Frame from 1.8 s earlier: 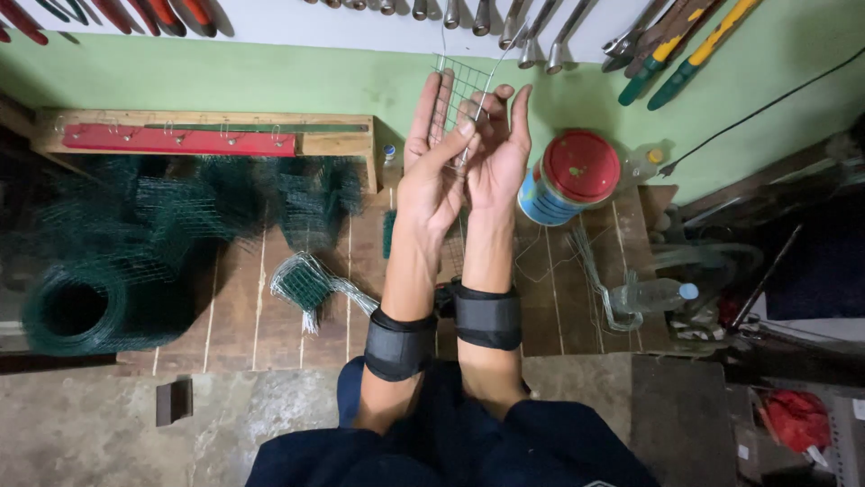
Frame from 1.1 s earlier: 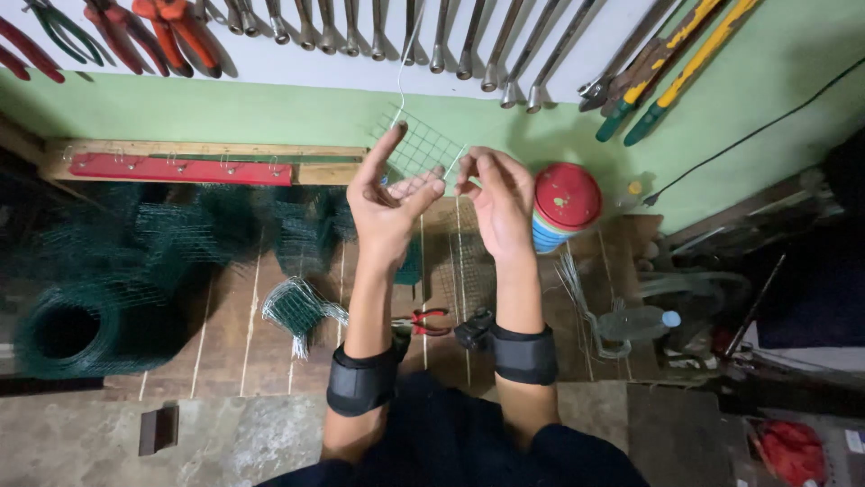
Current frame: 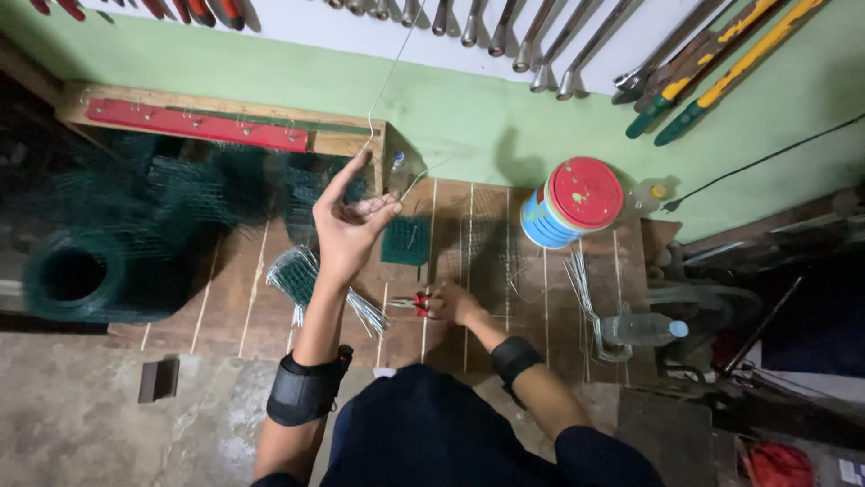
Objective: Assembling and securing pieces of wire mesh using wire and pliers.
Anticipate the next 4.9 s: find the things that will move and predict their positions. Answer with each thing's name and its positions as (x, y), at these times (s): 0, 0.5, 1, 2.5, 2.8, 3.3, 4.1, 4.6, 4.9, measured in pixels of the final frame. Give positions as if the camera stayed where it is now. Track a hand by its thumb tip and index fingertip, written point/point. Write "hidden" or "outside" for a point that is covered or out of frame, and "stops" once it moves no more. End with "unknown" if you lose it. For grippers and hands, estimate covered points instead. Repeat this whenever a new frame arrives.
small green mesh square with bent wire frame: (389, 176) (389, 178) (392, 160) (403, 81) (417, 84) (431, 86) (436, 101) (444, 106) (444, 107)
red-handled needle-nose pliers: (418, 304) (422, 312) (460, 249) (570, 86) (563, 81) (515, 78) (528, 106) (512, 101) (502, 97)
left hand: (396, 206)/(365, 154) (400, 210)/(374, 159) (405, 187)/(372, 135) (434, 101)/(371, 57) (448, 107)/(388, 59) (457, 110)/(403, 56) (454, 131)/(409, 71) (459, 139)/(424, 75) (454, 135)/(429, 74)
right hand: (428, 310)/(426, 303) (432, 318)/(430, 312) (473, 270)/(443, 249) (569, 96)/(543, 125) (569, 98)/(535, 123) (521, 102)/(484, 113) (493, 118)/(487, 108) (496, 111)/(487, 105) (489, 108)/(483, 107)

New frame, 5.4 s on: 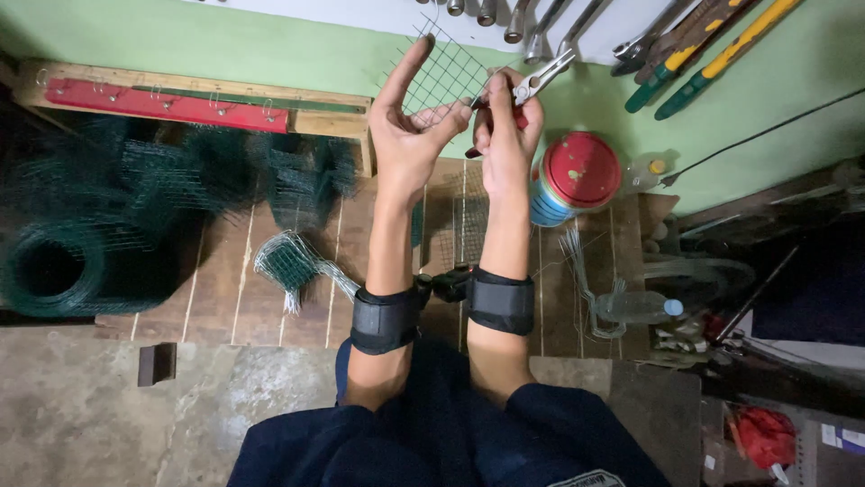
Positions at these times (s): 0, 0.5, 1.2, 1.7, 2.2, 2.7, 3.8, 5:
small green mesh square with bent wire frame: (443, 78) (449, 81) (457, 82) (456, 82) (458, 88) (473, 89) (435, 94) (441, 114)
red-handled needle-nose pliers: (519, 95) (522, 97) (527, 96) (527, 101) (528, 103) (537, 105) (500, 102) (504, 127)
left hand: (461, 112)/(424, 42) (463, 111)/(426, 45) (470, 112)/(433, 49) (471, 116)/(434, 47) (475, 122)/(440, 50) (481, 126)/(453, 56) (448, 118)/(425, 61) (450, 147)/(428, 84)
right hand: (501, 81)/(491, 73) (504, 81)/(494, 71) (509, 80)/(502, 72) (511, 86)/(502, 77) (513, 87)/(506, 81) (525, 87)/(512, 85) (487, 97)/(482, 95) (479, 128)/(476, 121)

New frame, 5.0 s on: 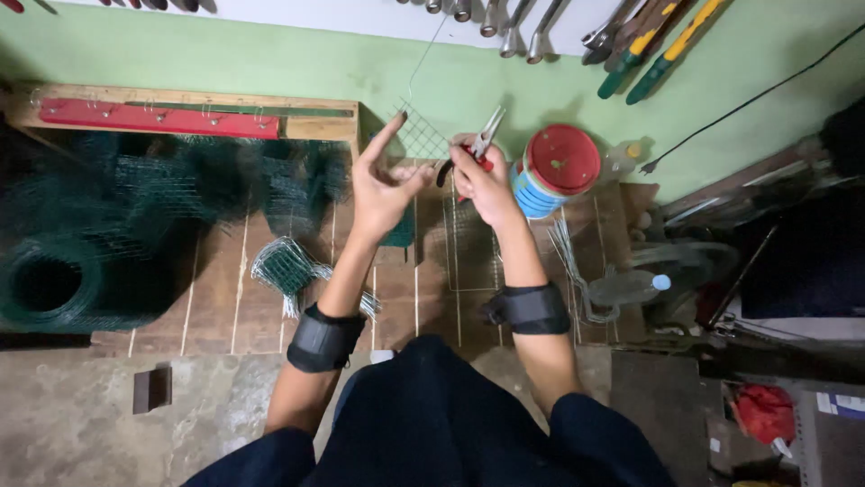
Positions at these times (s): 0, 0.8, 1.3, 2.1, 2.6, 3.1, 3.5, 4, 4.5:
small green mesh square with bent wire frame: (416, 142) (435, 176) (438, 179) (444, 179) (429, 195) (428, 199) (430, 207) (419, 208) (400, 214)
red-handled needle-nose pliers: (477, 150) (497, 178) (530, 147) (498, 186) (479, 200) (477, 207) (473, 205) (470, 199) (443, 214)
left hand: (426, 172)/(402, 115) (445, 201)/(421, 150) (451, 195)/(430, 148) (455, 197)/(435, 152) (438, 217)/(415, 170) (436, 224)/(418, 175) (427, 224)/(422, 183) (418, 228)/(411, 182) (407, 232)/(389, 205)
right hand: (454, 152)/(451, 146) (475, 182)/(475, 174) (538, 124)/(525, 139) (504, 170)/(492, 188) (475, 204)/(481, 202) (471, 209)/(472, 194) (465, 208)/(473, 198) (459, 211)/(466, 191) (444, 222)/(450, 227)

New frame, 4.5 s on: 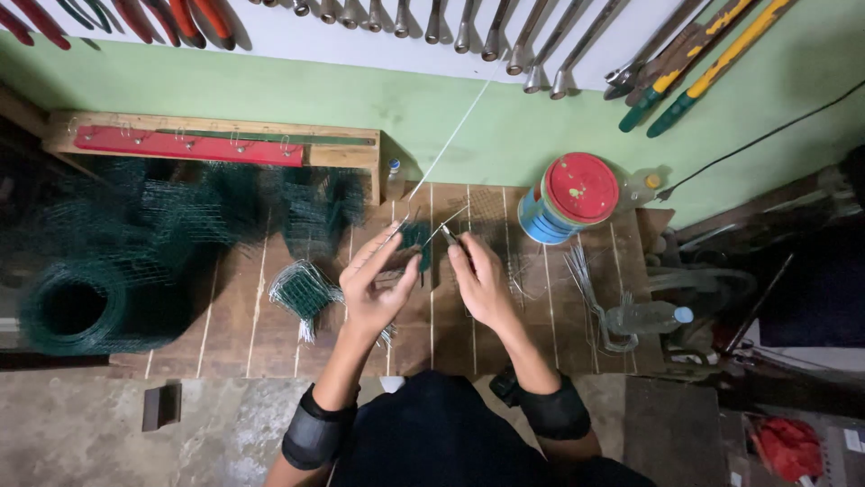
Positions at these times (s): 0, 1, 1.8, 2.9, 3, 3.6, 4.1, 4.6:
small green mesh square with bent wire frame: (408, 241) (408, 245) (410, 251) (435, 256) (441, 254) (472, 254) (471, 248) (478, 252)
red-handled needle-nose pliers: (453, 241) (454, 253) (464, 257) (503, 256) (504, 257) (540, 258) (520, 260) (531, 258)
left hand: (415, 260)/(397, 233) (420, 270)/(388, 224) (419, 276)/(392, 225) (447, 286)/(414, 228) (455, 285)/(423, 228) (486, 289)/(457, 228) (486, 281)/(450, 225) (493, 279)/(437, 225)
right hand: (453, 249)/(459, 254) (453, 256)/(462, 265) (464, 263)/(472, 256) (481, 261)/(474, 253) (483, 264)/(479, 255) (513, 265)/(512, 257) (507, 269)/(497, 265) (503, 257)/(507, 245)

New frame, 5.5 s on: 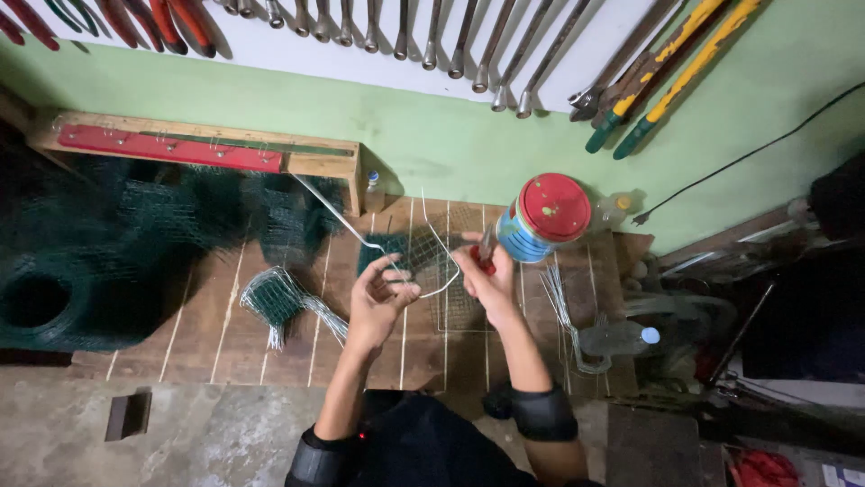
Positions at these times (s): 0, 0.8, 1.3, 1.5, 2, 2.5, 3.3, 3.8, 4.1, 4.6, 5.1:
small green mesh square with bent wire frame: (427, 261) (423, 250) (421, 254) (423, 255) (415, 250) (415, 238) (419, 230) (420, 229) (417, 230) (414, 232) (406, 233)
red-handled needle-nose pliers: (487, 256) (466, 258) (467, 254) (470, 255) (472, 256) (454, 267) (458, 264) (463, 264) (462, 265) (459, 270) (446, 276)
left hand: (416, 291)/(400, 257) (406, 274)/(404, 264) (409, 276)/(409, 265) (402, 274)/(403, 260) (391, 265)/(385, 251) (396, 259)/(380, 239) (408, 258)/(386, 231) (405, 255)/(383, 230) (413, 257)/(394, 234) (409, 257)/(384, 231) (400, 263)/(383, 239)
right hand: (458, 256)/(466, 238) (444, 258)/(445, 236) (445, 250)/(443, 240) (447, 249)/(444, 239) (440, 253)/(453, 223) (421, 269)/(430, 243) (426, 264)/(433, 237) (433, 261)/(438, 241) (432, 261)/(436, 241) (431, 259)/(433, 252) (419, 267)/(421, 253)

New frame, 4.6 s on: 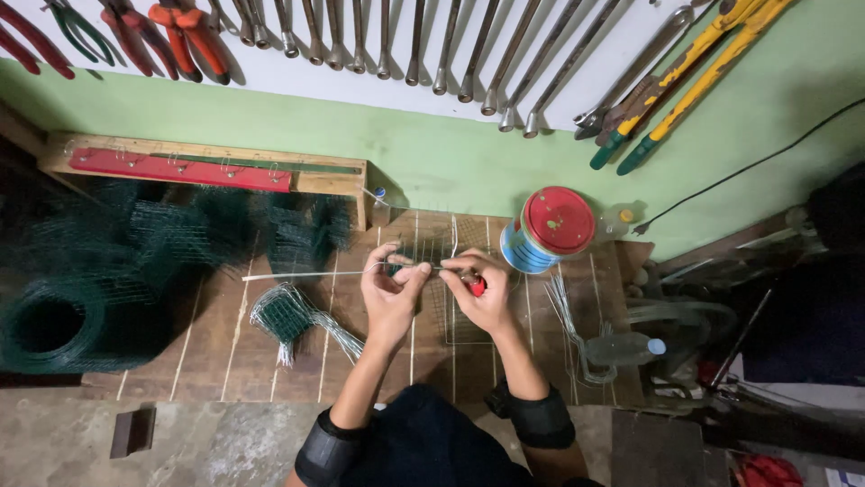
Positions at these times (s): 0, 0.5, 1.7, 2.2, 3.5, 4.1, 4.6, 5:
small green mesh square with bent wire frame: (428, 245) (421, 246) (411, 261) (411, 262) (406, 251) (405, 255) (413, 257) (415, 262)
red-handled needle-nose pliers: (473, 281) (462, 288) (443, 303) (453, 309) (431, 280) (430, 281) (439, 285) (447, 281)
left hand: (424, 270)/(399, 244) (415, 275)/(398, 252) (406, 288)/(391, 264) (407, 290)/(388, 264) (407, 281)/(388, 259) (411, 282)/(392, 266) (414, 287)/(395, 266) (412, 288)/(400, 262)
right hand: (445, 272)/(447, 264) (435, 280)/(437, 266) (435, 295)/(425, 287) (427, 291)/(429, 289) (431, 284)/(422, 279) (430, 287)/(419, 285) (439, 287)/(432, 283) (437, 284)/(448, 267)

